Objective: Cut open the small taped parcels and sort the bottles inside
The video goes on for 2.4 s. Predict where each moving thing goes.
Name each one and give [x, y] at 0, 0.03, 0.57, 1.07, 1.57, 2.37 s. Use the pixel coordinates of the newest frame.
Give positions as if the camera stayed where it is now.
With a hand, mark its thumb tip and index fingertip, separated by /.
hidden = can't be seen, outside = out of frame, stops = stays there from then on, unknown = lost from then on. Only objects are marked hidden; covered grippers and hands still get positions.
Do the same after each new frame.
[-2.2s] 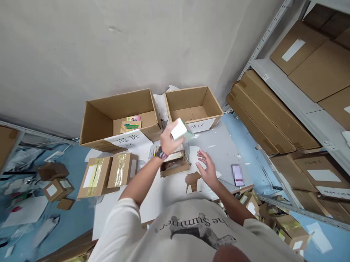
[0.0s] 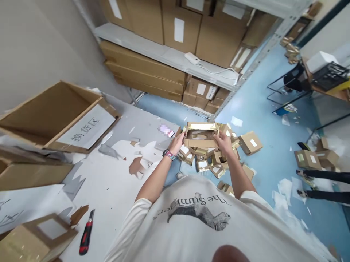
sealed small taped parcel: [39, 239] [39, 239] [39, 239] [39, 239] [39, 241] [122, 195]
left hand: [184, 132]/[187, 132] [186, 130]/[190, 130] [157, 155]/[157, 152] [72, 254]/outside [58, 238]/outside [108, 211]/[107, 211]

